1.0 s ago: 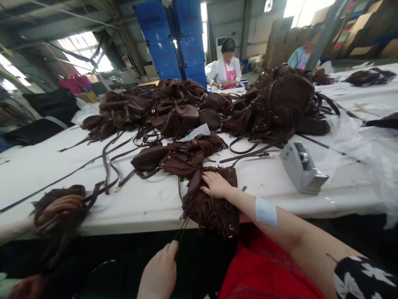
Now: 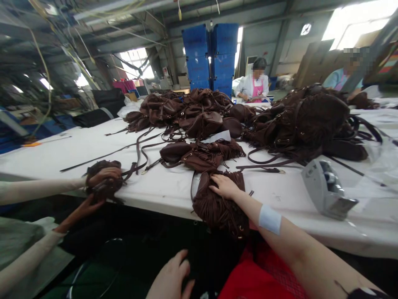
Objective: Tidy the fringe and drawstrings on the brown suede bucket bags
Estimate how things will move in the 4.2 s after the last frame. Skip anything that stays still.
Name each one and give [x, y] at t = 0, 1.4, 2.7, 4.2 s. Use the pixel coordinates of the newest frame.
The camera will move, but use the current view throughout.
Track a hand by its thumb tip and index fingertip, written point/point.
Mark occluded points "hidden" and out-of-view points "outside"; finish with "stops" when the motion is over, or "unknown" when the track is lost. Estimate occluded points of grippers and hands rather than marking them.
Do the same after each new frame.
left hand: [191, 269]/[193, 266] [231, 211]/[234, 204] [212, 231]/[215, 226] [225, 221]/[231, 210]
right hand: [210, 187]/[210, 177] [217, 185]/[216, 177] [227, 173]/[233, 175] [228, 173]/[232, 175]

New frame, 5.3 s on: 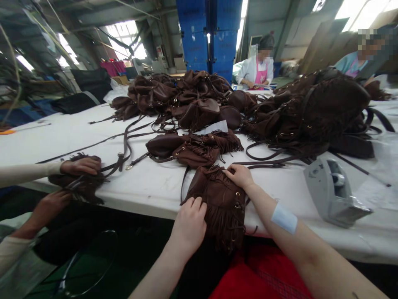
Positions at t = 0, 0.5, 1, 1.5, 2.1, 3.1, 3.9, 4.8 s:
left hand: [201, 215]/[206, 207] [178, 249]/[186, 253] [193, 212]/[198, 204] [173, 240]/[180, 242] [213, 233]/[218, 220] [233, 239]/[242, 233] [209, 271]/[218, 271] [184, 246]/[187, 236]

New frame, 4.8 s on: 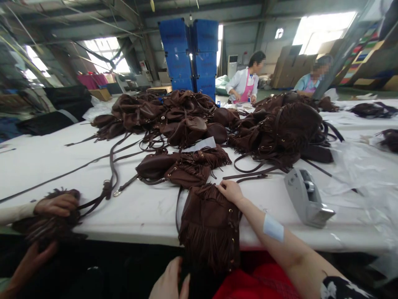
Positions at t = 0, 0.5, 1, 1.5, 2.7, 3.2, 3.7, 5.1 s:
brown suede fringed bucket bag: [210, 224] [211, 205] [201, 217] [201, 220] [219, 213] stops
left hand: [185, 274]/[186, 262] [180, 197]/[180, 183] [196, 202]/[192, 185] [197, 203]/[193, 185] [227, 195]/[235, 184] stops
right hand: [217, 185]/[221, 190] [248, 210]/[246, 216] [211, 236]/[203, 221] [213, 244]/[215, 232] [226, 229]/[225, 211] [253, 274]/[254, 261] [259, 246]/[256, 244] [233, 224]/[234, 219]

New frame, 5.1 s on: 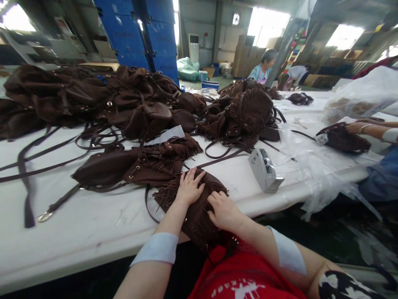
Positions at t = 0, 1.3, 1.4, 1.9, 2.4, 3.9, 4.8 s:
brown suede fringed bucket bag: [195, 204] [196, 205] [195, 203] [195, 207] [182, 219] [204, 194] [197, 201]
left hand: [203, 184]/[205, 172] [204, 184]/[204, 171] [203, 184]/[204, 171] [197, 183]/[200, 170] [137, 232]/[149, 226] [193, 189]/[198, 183] [181, 201]/[190, 194]
right hand: [209, 211]/[210, 205] [211, 241]/[204, 232] [201, 242]/[197, 229] [219, 210]/[215, 199] [208, 192]/[201, 187] [203, 178]/[196, 168] [205, 175]/[202, 165]

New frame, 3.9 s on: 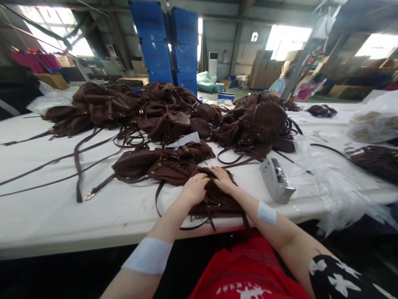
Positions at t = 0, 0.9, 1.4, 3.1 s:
brown suede fringed bucket bag: [214, 195] [207, 200] [207, 201] [202, 223]
left hand: [205, 188]/[209, 184] [194, 197]/[202, 192] [165, 212]/[167, 216] [175, 213]/[182, 197]
right hand: [214, 181]/[209, 171] [216, 178]/[214, 169] [215, 179]/[212, 169] [208, 200]/[206, 195]

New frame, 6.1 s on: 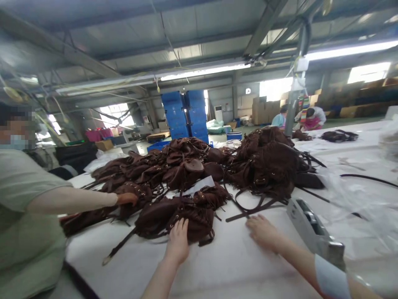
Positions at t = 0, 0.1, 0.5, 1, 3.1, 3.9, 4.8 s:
brown suede fringed bucket bag: [192, 223] [193, 221] [211, 234] [236, 284] [229, 275] [228, 276] [212, 279]
left hand: [183, 242]/[188, 220] [180, 241]/[186, 222] [205, 261]/[211, 248] outside unknown
right hand: [253, 235]/[246, 228] [260, 216]/[257, 215] [235, 237]/[232, 234] [249, 250]/[247, 254] [217, 237]/[214, 223] [216, 238]/[215, 224] [210, 241]/[212, 229]

